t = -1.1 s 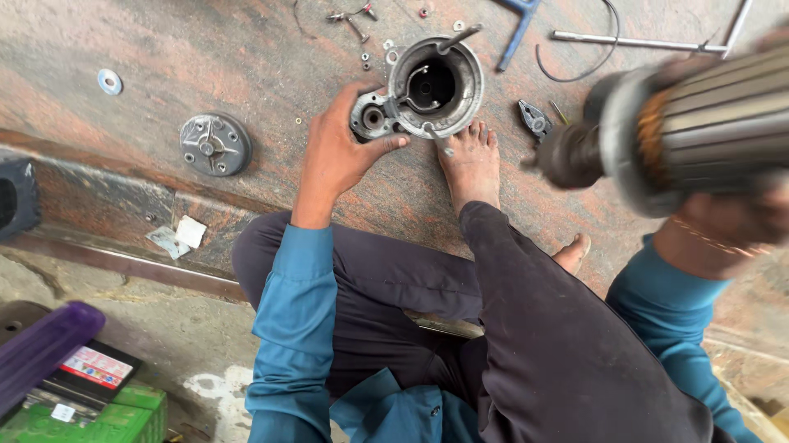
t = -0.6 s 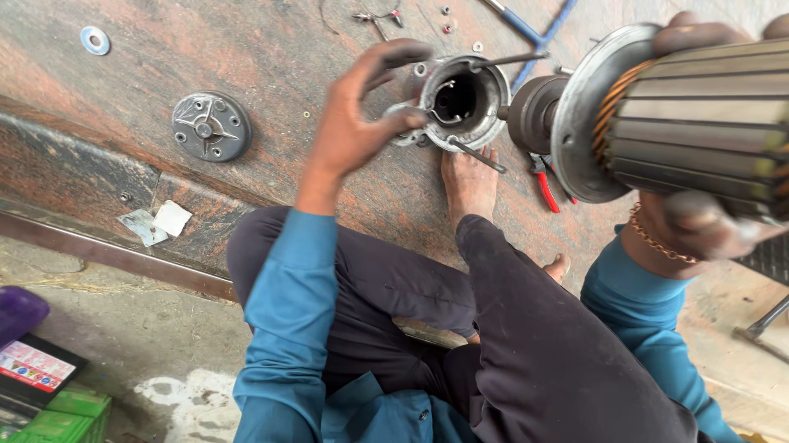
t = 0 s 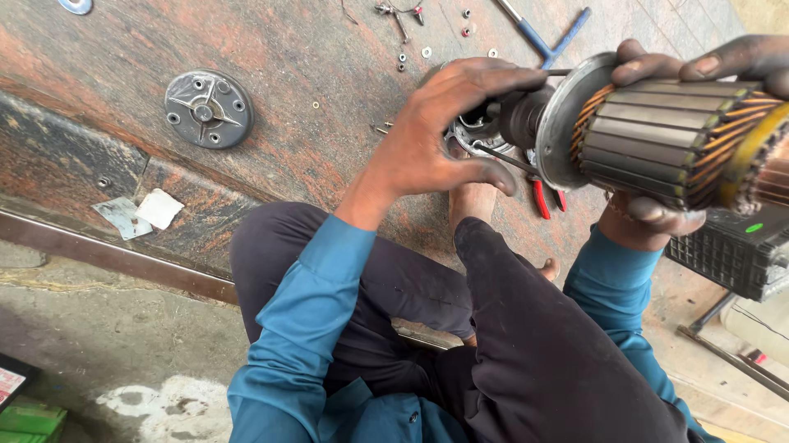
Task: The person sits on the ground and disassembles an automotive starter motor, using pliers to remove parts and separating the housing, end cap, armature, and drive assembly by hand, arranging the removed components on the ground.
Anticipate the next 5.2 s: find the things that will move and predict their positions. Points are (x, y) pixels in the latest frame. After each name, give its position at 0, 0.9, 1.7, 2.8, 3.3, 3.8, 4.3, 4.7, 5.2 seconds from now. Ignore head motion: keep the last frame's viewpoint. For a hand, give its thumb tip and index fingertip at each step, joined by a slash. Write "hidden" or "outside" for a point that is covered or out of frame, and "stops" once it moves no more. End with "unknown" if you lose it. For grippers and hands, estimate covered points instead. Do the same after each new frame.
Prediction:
starter armature with drive assembly: (647, 138) (729, 196) (520, 215) (505, 210) (506, 211) (561, 199) (659, 193) (618, 182) (609, 181)
forked shift lever with plunger: (440, 122) (427, 124) hidden hidden (382, 116) (401, 122) (369, 169) (450, 252) (495, 237)
small black rubber cap: hidden hidden hidden hidden (337, 73) (255, 67) stops
left hand: (510, 199)/(530, 87) (418, 142)/(434, 103) (427, 101)/(422, 99) (381, 154)/(388, 115) (351, 100)/(326, 70) (406, 144)/(412, 100) (407, 189)/(382, 158) (488, 258)/(458, 231) (514, 249)/(509, 215)
right hand: (616, 208)/(714, 68) (741, 264)/outside (502, 221)/(528, 181) (487, 215)/(508, 185) (488, 219)/(508, 185) (539, 216)/(578, 174) (743, 223)/(726, 142) (696, 187)/(653, 142) (685, 189)/(648, 138)

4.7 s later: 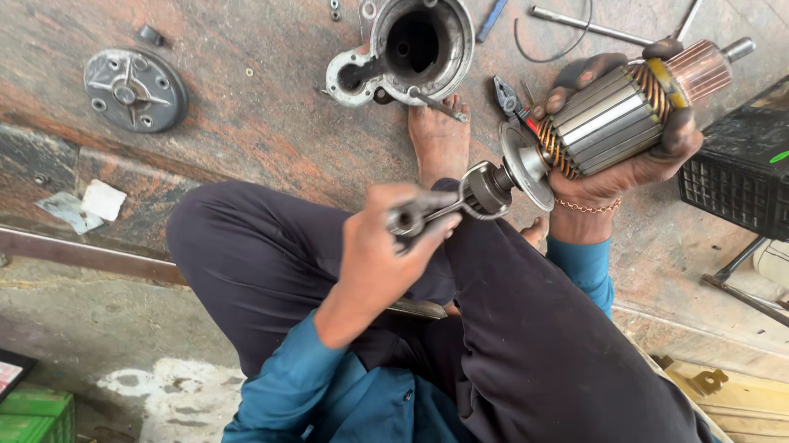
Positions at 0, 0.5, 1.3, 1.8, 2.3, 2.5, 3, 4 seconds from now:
starter armature with drive assembly: (604, 121) (593, 121) (576, 145) (599, 210) (678, 155) (696, 118) (680, 77) (734, 26)
forked shift lever with plunger: (417, 218) (465, 198) (495, 188) (491, 238) (482, 162) (493, 140) (501, 107) (546, 65)
left hand: (452, 222)/(412, 195) (480, 209)/(464, 172) (484, 201)/(481, 159) (464, 228)/(481, 204) (502, 181)/(506, 55) (520, 166)/(506, 69) (485, 129)/(473, 53) (472, 98)/(483, 35)
right hand: (694, 116)/(644, 68) (680, 120)/(637, 63) (643, 171)/(658, 83) (669, 268)/(614, 158) (725, 165)/(665, 122) (738, 88)/(687, 76) (747, 54)/(684, 4) (713, 9)/outside

